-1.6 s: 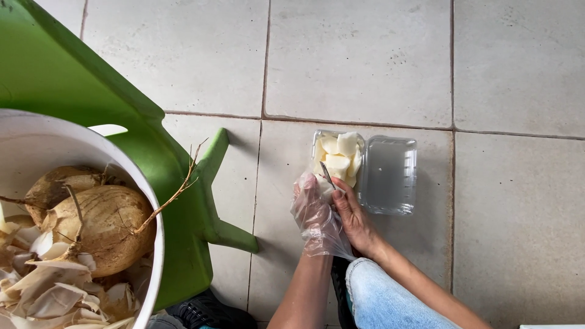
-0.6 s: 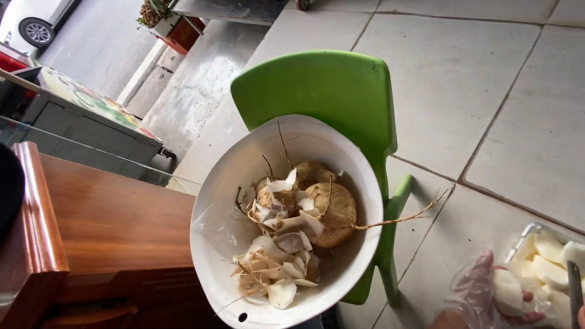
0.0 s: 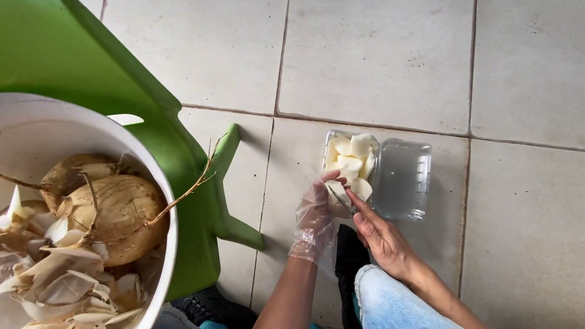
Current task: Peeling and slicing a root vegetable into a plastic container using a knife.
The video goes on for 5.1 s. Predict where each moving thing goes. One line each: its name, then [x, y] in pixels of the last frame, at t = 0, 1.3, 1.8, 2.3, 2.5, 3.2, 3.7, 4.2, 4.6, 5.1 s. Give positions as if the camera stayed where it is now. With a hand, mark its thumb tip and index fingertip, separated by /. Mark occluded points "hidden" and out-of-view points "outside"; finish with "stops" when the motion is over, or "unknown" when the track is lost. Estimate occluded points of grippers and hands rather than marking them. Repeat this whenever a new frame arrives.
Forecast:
knife with wooden handle: [351, 210] hidden [374, 212] [381, 204] [342, 200] [346, 199] [355, 208] [340, 198] [334, 208] [336, 196]
peeled white jicama chunk: [336, 196] hidden [324, 199] [322, 193] [324, 189] [339, 194] [310, 194] [326, 191] [330, 197] [332, 192]
clear plastic glove: [314, 219] hidden [294, 222] [297, 217] [311, 217] [324, 219] [295, 219] [312, 216] [315, 223] [320, 220]

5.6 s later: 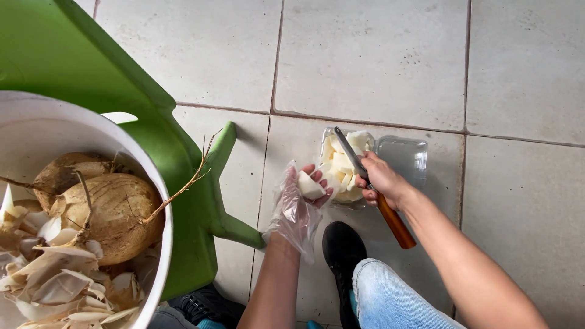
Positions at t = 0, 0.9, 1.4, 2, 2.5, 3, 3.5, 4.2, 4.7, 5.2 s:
knife with wooden handle: [371, 186] [325, 199] [326, 199] [366, 211] [372, 207] [384, 216] [316, 131] [102, 183] [78, 285] [78, 285]
peeled white jicama chunk: [310, 186] [328, 193] [331, 193] hidden hidden hidden hidden hidden hidden hidden
clear plastic glove: [295, 210] [319, 222] [321, 221] [308, 202] [308, 198] [282, 216] outside outside outside hidden
left hand: [290, 166]/[312, 166] [319, 181]/[332, 178] [344, 196]/[320, 181] [305, 164]/[325, 174] [318, 152]/[317, 167] [297, 173]/[304, 175] [142, 265]/[198, 217] outside outside [308, 217]/[303, 203]
right hand: [362, 157]/[359, 155] [332, 205]/[326, 187] [336, 204]/[330, 186] [375, 183]/[362, 218] [378, 179]/[362, 178] [356, 186]/[364, 169] [243, 175]/[237, 181] outside outside [444, 174]/[441, 163]

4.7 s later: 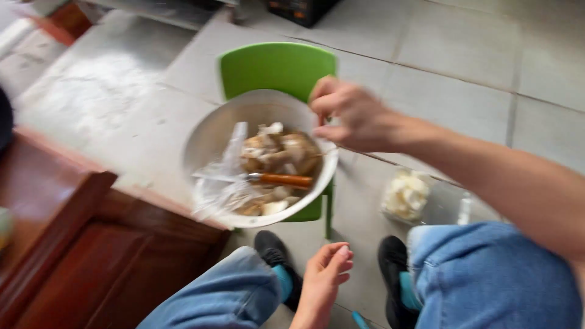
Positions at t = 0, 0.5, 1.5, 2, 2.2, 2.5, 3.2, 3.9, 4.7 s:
clear clamshell container of white slices: [407, 196] [407, 196] [406, 195] [411, 190] [409, 192] [409, 194] [410, 194] [413, 195] [428, 185]
left hand: [345, 249]/[349, 245] [377, 218]/[372, 212] [385, 217]/[377, 209] [382, 195]/[382, 206] [394, 202]/[381, 203] [394, 207]/[382, 205] [395, 204]/[386, 198] [404, 182]/[390, 187] [427, 186]/[410, 178]
right hand: [317, 131]/[322, 132] [486, 224]/[484, 217] [468, 197]/[466, 194] [427, 194]/[434, 182] [403, 196]/[419, 168] [400, 172]/[405, 168] [421, 195]/[434, 202] [415, 196]/[427, 200] [430, 185]/[438, 183]

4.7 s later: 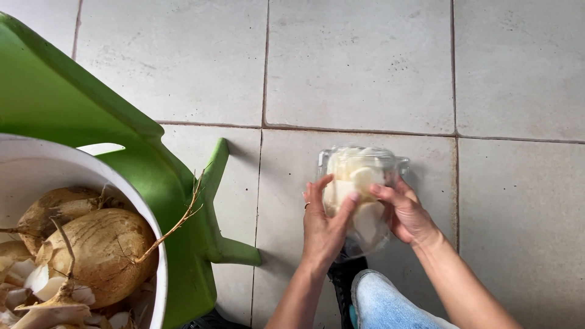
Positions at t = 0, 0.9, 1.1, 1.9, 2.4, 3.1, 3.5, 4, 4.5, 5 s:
clear clamshell container of white slices: [358, 196] [371, 257] [372, 252] [363, 248] [362, 254] [326, 167] [331, 171] [543, 181] hidden hidden
empty clear clamshell container: [388, 169] [388, 169] [388, 169] [358, 187] [359, 184] [375, 202] stops
left hand: [357, 196]/[332, 177] [367, 250]/[350, 216] [362, 242]/[350, 217] [371, 267]/[343, 214] [363, 264]/[345, 216] [329, 179]/[296, 159] [329, 185]/[306, 165] [387, 271]/[358, 176] [279, 321]/[297, 276] outside/[271, 319]
right hand: [362, 184]/[373, 173] [362, 199]/[353, 201] [372, 203]/[359, 198] [361, 205]/[356, 203] [362, 202]/[358, 202] [359, 217]/[362, 207] [386, 222]/[388, 188] outside unknown

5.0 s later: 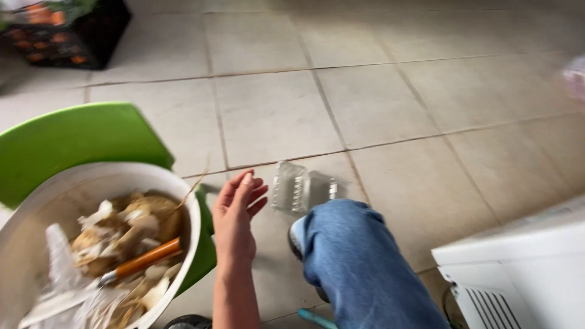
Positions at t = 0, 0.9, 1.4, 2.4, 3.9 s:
knife with wooden handle: [114, 275] [114, 275] [121, 271] [25, 254] outside
clear plastic glove: [69, 288] [69, 288] [69, 288] [18, 309] [16, 297]
left hand: [249, 179]/[251, 173] [9, 268]/[15, 258] outside outside outside

